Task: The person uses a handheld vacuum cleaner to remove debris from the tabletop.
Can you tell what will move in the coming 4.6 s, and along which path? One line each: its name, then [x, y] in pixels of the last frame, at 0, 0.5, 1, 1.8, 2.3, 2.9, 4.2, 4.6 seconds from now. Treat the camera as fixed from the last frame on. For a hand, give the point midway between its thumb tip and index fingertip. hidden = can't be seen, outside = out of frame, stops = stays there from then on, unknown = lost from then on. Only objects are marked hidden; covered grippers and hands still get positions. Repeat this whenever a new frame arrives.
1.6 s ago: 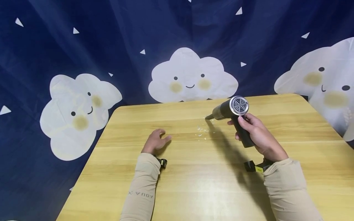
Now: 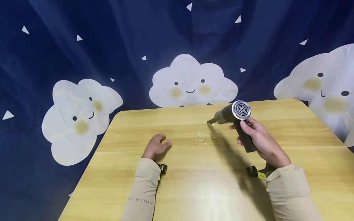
black handheld vacuum cleaner: [234, 116] [236, 116] [238, 117] [239, 117] [240, 117] [241, 118] [243, 117] [245, 115]
right hand: [236, 121] [238, 121] [240, 122] [241, 123] [243, 123] [244, 123] [246, 122] [249, 121]

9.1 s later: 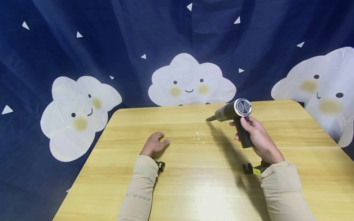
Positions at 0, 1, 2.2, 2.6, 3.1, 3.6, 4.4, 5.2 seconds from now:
black handheld vacuum cleaner: [236, 114] [234, 114] [231, 115] [231, 115] [230, 115] [228, 116] stops
right hand: [237, 118] [236, 119] [232, 119] [233, 120] [231, 120] [230, 120] stops

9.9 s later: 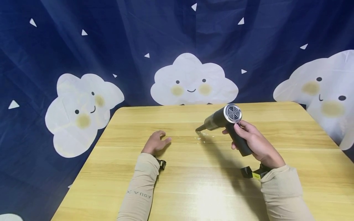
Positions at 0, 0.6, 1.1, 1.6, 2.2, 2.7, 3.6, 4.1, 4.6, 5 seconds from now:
black handheld vacuum cleaner: [227, 120] [227, 120] [229, 120] [230, 120] [231, 121] [231, 122] [230, 124] [230, 125] [233, 124] [235, 123]
right hand: [230, 125] [230, 125] [232, 125] [234, 125] [234, 126] [235, 127] [235, 128] [235, 130] [238, 129] [241, 128]

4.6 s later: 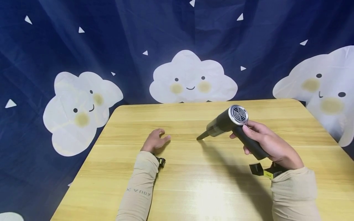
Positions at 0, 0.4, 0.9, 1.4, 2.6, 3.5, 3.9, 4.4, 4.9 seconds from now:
black handheld vacuum cleaner: [232, 122] [234, 121] [236, 121] [240, 119] [244, 118] [242, 118] stops
right hand: [237, 127] [240, 126] [243, 125] [246, 123] [251, 123] [249, 123] stops

